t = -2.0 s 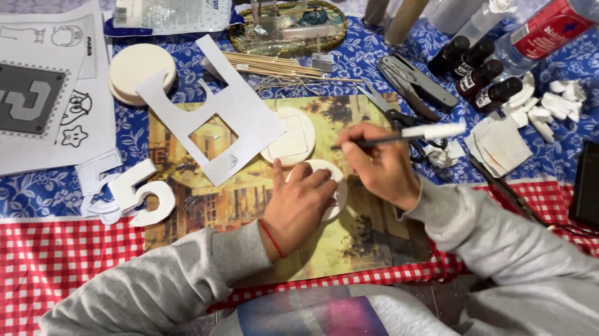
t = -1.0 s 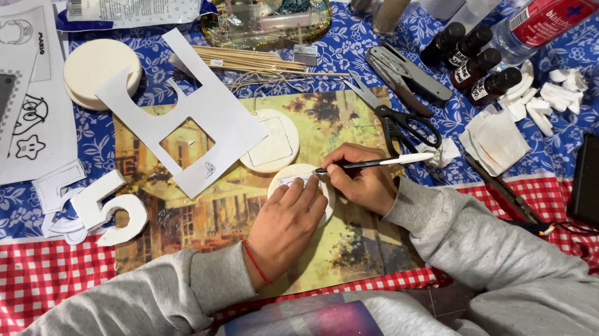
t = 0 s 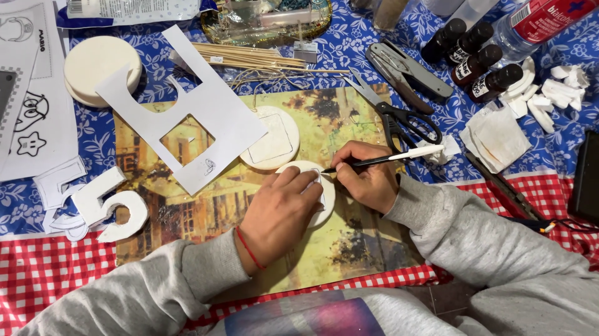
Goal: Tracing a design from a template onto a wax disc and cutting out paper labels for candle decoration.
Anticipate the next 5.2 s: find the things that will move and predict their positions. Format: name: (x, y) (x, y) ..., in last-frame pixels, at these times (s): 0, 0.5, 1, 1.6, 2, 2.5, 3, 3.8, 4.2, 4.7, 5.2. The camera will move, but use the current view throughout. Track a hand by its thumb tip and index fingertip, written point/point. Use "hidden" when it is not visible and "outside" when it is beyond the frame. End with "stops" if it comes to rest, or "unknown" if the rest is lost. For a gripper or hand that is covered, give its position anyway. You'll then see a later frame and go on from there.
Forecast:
black pen with white cap: (382, 160) (381, 163) (380, 164) (379, 167) (378, 170) (376, 172) (371, 159) (360, 158) (365, 160) (363, 166) (362, 167)
right hand: (340, 166)/(338, 167) (340, 169)/(338, 170) (338, 171)/(335, 173) (340, 175)/(338, 177) (340, 183)/(338, 183) (339, 187)/(337, 187) (331, 172)/(337, 178) (323, 178)/(337, 187) (326, 170)/(334, 177) (325, 177)/(334, 185) (324, 177)/(335, 187)

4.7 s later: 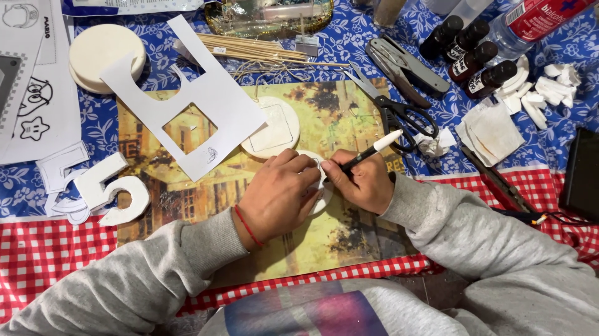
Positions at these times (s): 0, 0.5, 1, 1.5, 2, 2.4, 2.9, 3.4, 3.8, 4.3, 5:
black pen with white cap: (363, 156) (362, 157) (381, 158) (359, 167) (358, 159) (382, 141) (353, 192) (343, 189) (340, 191) (345, 186) (360, 172)
square paper question-mark template: (308, 182) (307, 182) (304, 180) (304, 179) (304, 179) (304, 179) (296, 184) (296, 185) (296, 185) (295, 186) (300, 184)
left hand: (319, 195)/(314, 186) (318, 195)/(315, 184) (317, 191)/(312, 182) (318, 188)/(311, 177) (315, 189)/(313, 174) (316, 190)/(311, 175) (294, 196)/(308, 183) (288, 202)/(310, 183) (286, 203)/(310, 182) (285, 204)/(310, 185) (283, 205)/(316, 183)
right hand: (325, 166)/(334, 175) (325, 166)/(335, 176) (341, 168)/(346, 179) (324, 182)/(329, 185) (326, 178)/(331, 183) (339, 160)/(343, 175) (321, 205)/(311, 199) (318, 206)/(307, 200) (313, 208)/(305, 202) (318, 205)/(312, 199) (335, 191)/(330, 192)

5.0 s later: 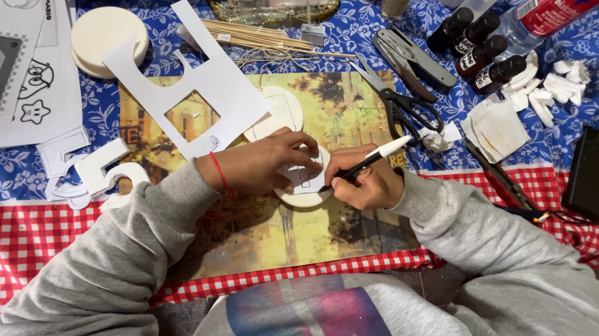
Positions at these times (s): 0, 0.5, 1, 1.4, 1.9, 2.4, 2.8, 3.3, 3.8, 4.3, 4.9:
black pen with white cap: (365, 164) (372, 158) (346, 181) (355, 174) (366, 158) (374, 186) (355, 193) (345, 191) (357, 164) (349, 177) (322, 151)
left hand: (286, 195)/(320, 174) (285, 194)/(320, 172) (288, 193)/(316, 173) (285, 195)/(316, 175) (286, 194)/(319, 173) (285, 196)/(320, 172) (297, 187)/(318, 168) (330, 236)/(318, 208) (353, 227)/(327, 191) (357, 233)/(330, 193) (346, 227)/(328, 205)
right hand: (339, 183)/(333, 183) (338, 180)/(334, 182) (320, 196)/(310, 191) (326, 191)/(321, 188) (339, 181)/(337, 181) (356, 184)/(335, 163) (333, 196)/(335, 183) (325, 191)/(328, 179) (335, 156)/(331, 159) (303, 181)/(294, 177) (303, 188)/(296, 185)

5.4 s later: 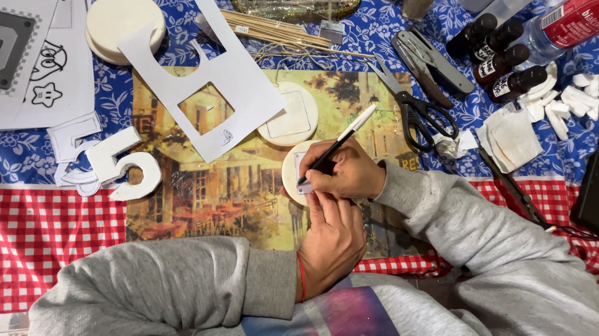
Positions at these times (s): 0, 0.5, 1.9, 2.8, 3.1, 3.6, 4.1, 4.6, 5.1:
black pen with white cap: (337, 145) (338, 145) (345, 135) (391, 113) (377, 118) (363, 130) (367, 131) (370, 130) (363, 137)
white wax disc: (312, 173) (312, 173) (312, 175) (295, 134) (295, 136) (299, 137) (289, 152) (288, 153) (284, 152)
square paper question-mark template: (310, 172) (310, 172) (311, 174) (295, 131) (296, 132) (300, 134) (293, 148) (293, 151) (209, 113)
left hand: (354, 227)/(339, 198) (354, 227)/(338, 197) (354, 227)/(336, 195) (356, 189)/(323, 146) (335, 164)/(307, 124) (301, 150)/(288, 112) (288, 179)/(288, 121) (286, 175)/(287, 136) (215, 119)/(207, 87)
right hand: (311, 180)/(305, 175) (313, 174)/(305, 171) (307, 156)/(305, 151) (359, 97)/(351, 87) (346, 104)/(342, 99) (339, 123)/(332, 107) (334, 127)/(331, 116) (336, 122)/(333, 112) (329, 131)/(330, 111)

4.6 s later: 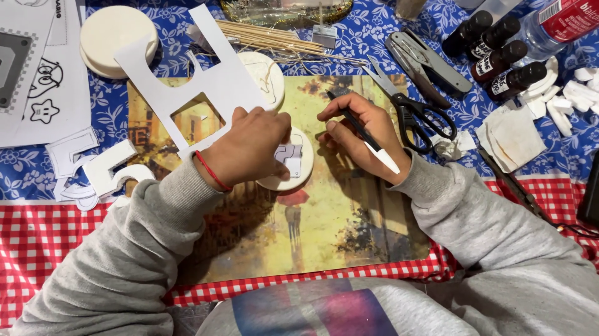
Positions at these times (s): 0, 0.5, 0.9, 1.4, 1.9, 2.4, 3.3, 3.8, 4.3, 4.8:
black pen with white cap: (363, 133) (355, 142) (317, 165) (355, 151) (356, 178) (328, 174) stops
white wax disc: (283, 159) (278, 158) (279, 159) (301, 144) (300, 139) (309, 157) (307, 153) (292, 154) (286, 162) (285, 156)
square paper question-mark template: (288, 156) (203, 122) (204, 124) stops
red and black utility knife: (513, 187) (513, 187) (513, 187) (513, 187) (513, 187) (513, 187) (497, 183) (436, 201) (327, 175) (348, 183)
left hand: (282, 180)/(282, 141) (209, 127)/(201, 96) (239, 121)/(222, 100) (302, 155)/(311, 128) (301, 143)/(300, 121) (313, 161)/(310, 133) (315, 158)/(312, 139) (295, 163)/(290, 135) (300, 168)/(284, 155) (290, 160)/(286, 142)
right hand: (329, 126)/(326, 116) (322, 135)/(322, 116) (297, 192)/(304, 141) (320, 176)/(333, 132) (367, 143)/(341, 126) (511, 136)/(509, 113) (495, 198)/(506, 187) (427, 229)/(437, 192) (320, 197)/(332, 159) (344, 192)/(335, 180)

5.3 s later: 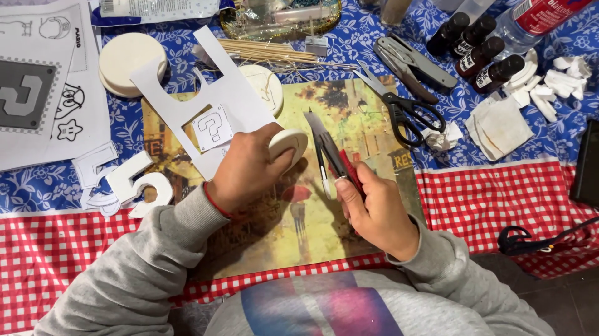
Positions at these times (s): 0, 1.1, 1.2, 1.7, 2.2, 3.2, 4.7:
red and black utility knife: (337, 159) (318, 162) (319, 161) (315, 157) (316, 161) (310, 157) (309, 169)
left hand: (292, 151)/(285, 136) (296, 155)/(281, 147) (294, 156)/(281, 147) (295, 155)/(284, 148) (294, 154)/(281, 147) (294, 150)/(280, 144) (291, 149)/(275, 143)
right hand: (337, 185)/(335, 163) (331, 198)/(323, 154) (334, 199)/(324, 155) (332, 196)/(324, 151) (330, 197)/(321, 150) (329, 196)/(315, 149) (320, 201)/(313, 157)

